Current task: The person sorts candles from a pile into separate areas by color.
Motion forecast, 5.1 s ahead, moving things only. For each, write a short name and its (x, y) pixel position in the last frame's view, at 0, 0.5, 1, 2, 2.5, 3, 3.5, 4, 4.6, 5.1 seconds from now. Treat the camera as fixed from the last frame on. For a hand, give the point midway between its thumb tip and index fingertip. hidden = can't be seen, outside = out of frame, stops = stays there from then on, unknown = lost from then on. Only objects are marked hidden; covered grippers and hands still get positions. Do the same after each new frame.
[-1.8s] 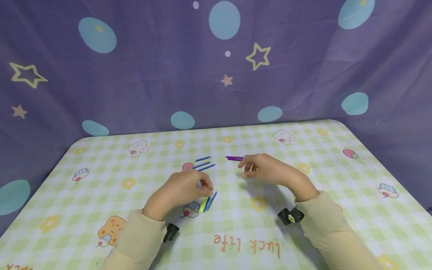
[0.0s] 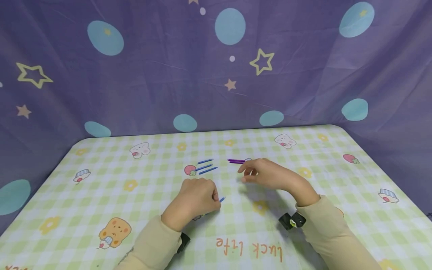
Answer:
blue candle: (218, 202) (219, 196) (207, 173) (209, 170) (206, 173) (206, 172) (205, 172) stops
left hand: (210, 203) (212, 197) (204, 177) (203, 171) (201, 171) (198, 171) (196, 171) (194, 173) stops
right hand: (236, 177) (236, 177) (235, 177) (237, 175) (229, 177) (217, 187) (208, 198) (207, 202) (209, 202) (211, 194)

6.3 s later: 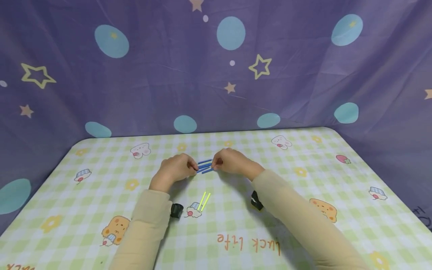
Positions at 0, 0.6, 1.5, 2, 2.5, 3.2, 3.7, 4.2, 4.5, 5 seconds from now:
yellow candle: (202, 201) (202, 201) (202, 201) (202, 201) (202, 201) (197, 199) (194, 198) (192, 194) (186, 191) (176, 187)
left hand: (191, 171) (190, 166) (194, 189) (198, 197) (198, 198) (191, 196) (191, 194) (188, 191) (184, 188) (173, 181)
right hand: (208, 169) (208, 169) (212, 168) (212, 168) (212, 169) (207, 188) (204, 195) (203, 200) (205, 202) (205, 203)

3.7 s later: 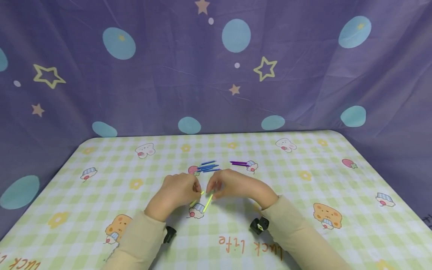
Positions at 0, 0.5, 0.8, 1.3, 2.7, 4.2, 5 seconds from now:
yellow candle: (197, 199) (194, 195) (190, 192) (179, 187) (170, 183) stops
yellow candle: (208, 203) (208, 204) (209, 205) (208, 206) (207, 204) (177, 181) (179, 180)
left hand: (193, 195) (191, 192) (187, 188) (176, 182) (167, 181) (164, 180) unknown
right hand: (206, 196) (206, 201) (207, 203) (208, 204) (207, 201) (176, 180) unknown

